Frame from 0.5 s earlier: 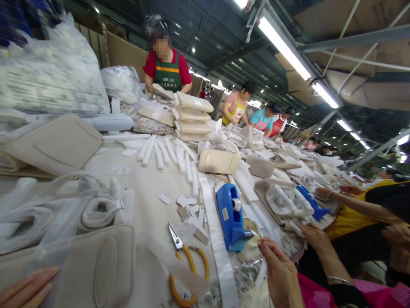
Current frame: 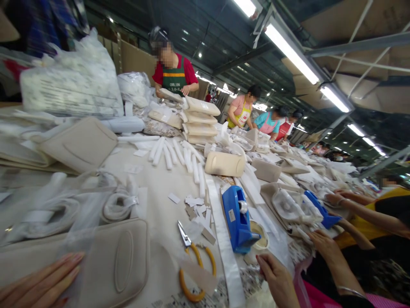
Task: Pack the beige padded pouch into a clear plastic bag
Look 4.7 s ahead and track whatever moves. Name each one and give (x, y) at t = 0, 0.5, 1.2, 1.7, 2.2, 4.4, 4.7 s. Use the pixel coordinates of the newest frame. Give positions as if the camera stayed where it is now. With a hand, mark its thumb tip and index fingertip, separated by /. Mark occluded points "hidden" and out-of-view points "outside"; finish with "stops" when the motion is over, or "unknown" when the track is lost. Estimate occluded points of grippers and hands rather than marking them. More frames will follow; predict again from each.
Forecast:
piece of clear tape: (259, 255) (196, 253) (69, 249) (87, 236) hidden hidden hidden

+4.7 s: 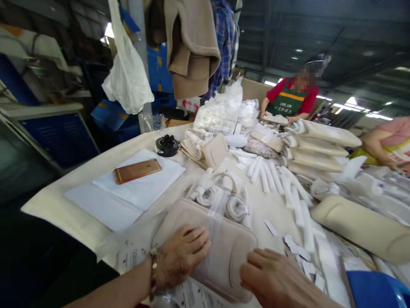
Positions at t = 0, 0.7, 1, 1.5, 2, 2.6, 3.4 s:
piece of clear tape: hidden (213, 227) (214, 222) (216, 212) hidden hidden hidden
left hand: (204, 257)/(212, 246) (203, 257)/(211, 246) (203, 256)/(211, 246) (203, 257)/(212, 246) (201, 254)/(207, 254) (190, 211)/(183, 197) (182, 230)/(182, 230)

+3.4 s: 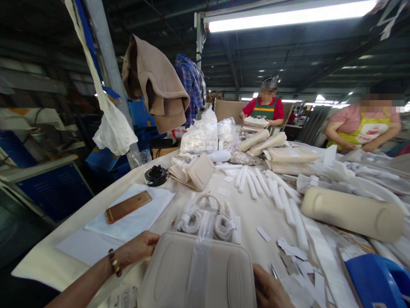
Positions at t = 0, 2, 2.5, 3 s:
beige padded pouch: (199, 272) hidden hidden (207, 267)
white foam strips: hidden outside outside (284, 255)
right hand: (249, 286)/(235, 271) outside outside (308, 301)/(308, 275)

